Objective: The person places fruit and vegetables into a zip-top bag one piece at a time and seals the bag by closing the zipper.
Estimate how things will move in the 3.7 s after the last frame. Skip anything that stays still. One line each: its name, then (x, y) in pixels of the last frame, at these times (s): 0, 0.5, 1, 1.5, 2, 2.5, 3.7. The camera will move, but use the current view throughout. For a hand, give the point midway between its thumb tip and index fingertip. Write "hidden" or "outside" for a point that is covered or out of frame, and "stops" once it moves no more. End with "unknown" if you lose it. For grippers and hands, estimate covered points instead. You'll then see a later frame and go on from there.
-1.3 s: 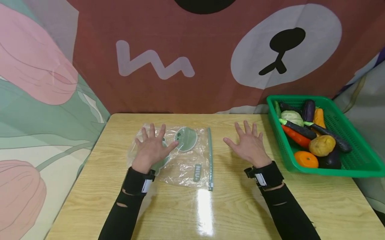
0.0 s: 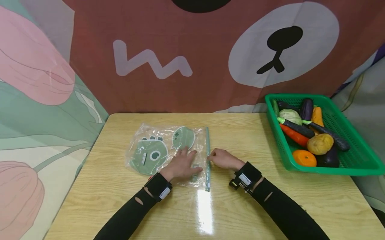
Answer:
clear zip-top bag with green dinosaur print: (170, 155) (168, 155) (168, 153) (171, 150) (174, 145) (179, 143) (190, 148)
left hand: (201, 160) (203, 162) (201, 161) (200, 152) (198, 143) (192, 138) (185, 134)
right hand: (211, 158) (207, 157) (204, 157) (207, 146) (212, 142) (215, 142) (229, 140)

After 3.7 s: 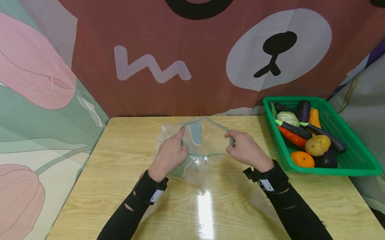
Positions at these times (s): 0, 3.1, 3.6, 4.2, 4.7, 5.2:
clear zip-top bag with green dinosaur print: (189, 150) (179, 154) stops
orange: (303, 160) hidden hidden (298, 148) (280, 145) (244, 144)
left hand: (184, 136) (190, 140) (190, 141) (192, 139) stops

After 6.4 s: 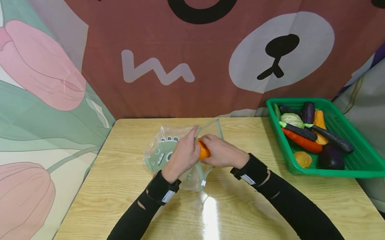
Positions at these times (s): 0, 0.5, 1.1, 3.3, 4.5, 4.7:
orange: (202, 151) hidden hidden (195, 155) stops
red-orange carrot: (302, 141) (302, 141) (302, 141) (297, 140) (286, 125) (270, 125)
right hand: (201, 151) (203, 151) (242, 136) (303, 145) (285, 131) (268, 130)

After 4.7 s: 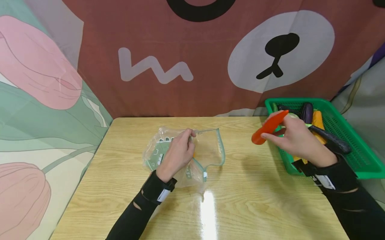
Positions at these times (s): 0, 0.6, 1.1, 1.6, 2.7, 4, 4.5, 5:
clear zip-top bag with green dinosaur print: (183, 155) (183, 155) (183, 156) (184, 155) (188, 148) stops
red-orange carrot: (269, 127) (230, 141) (212, 146) (202, 144) (193, 154) stops
slim dark eggplant with green stem: (301, 141) (301, 141) (301, 141) (301, 141) (301, 141) (292, 140) (291, 139) (290, 138)
left hand: (194, 139) (195, 139) (195, 139) (194, 134) (193, 126) (185, 128) stops
right hand: (267, 131) (227, 144) (209, 150) (202, 146) (213, 138) (291, 145) unknown

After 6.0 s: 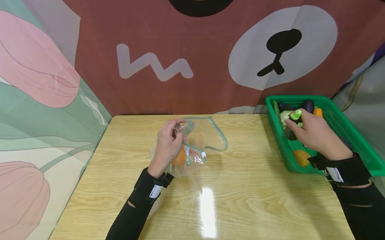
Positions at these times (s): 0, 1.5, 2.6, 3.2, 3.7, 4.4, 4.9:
slim dark eggplant with green stem: (292, 127) (198, 142) (193, 154) stops
long dark eggplant with green stem: (344, 143) (344, 143) (344, 143) (344, 143) (331, 136) (324, 131) (322, 136)
right hand: (293, 123) (205, 141) (201, 137) (276, 105) (294, 114) (313, 129) (322, 135)

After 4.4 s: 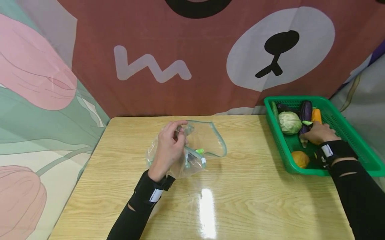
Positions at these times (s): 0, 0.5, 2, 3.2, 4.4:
long dark eggplant with green stem: (322, 133) (320, 138) (253, 129) (195, 144) (193, 149)
right hand: (311, 130) (320, 135) (260, 120) (197, 144) (257, 111)

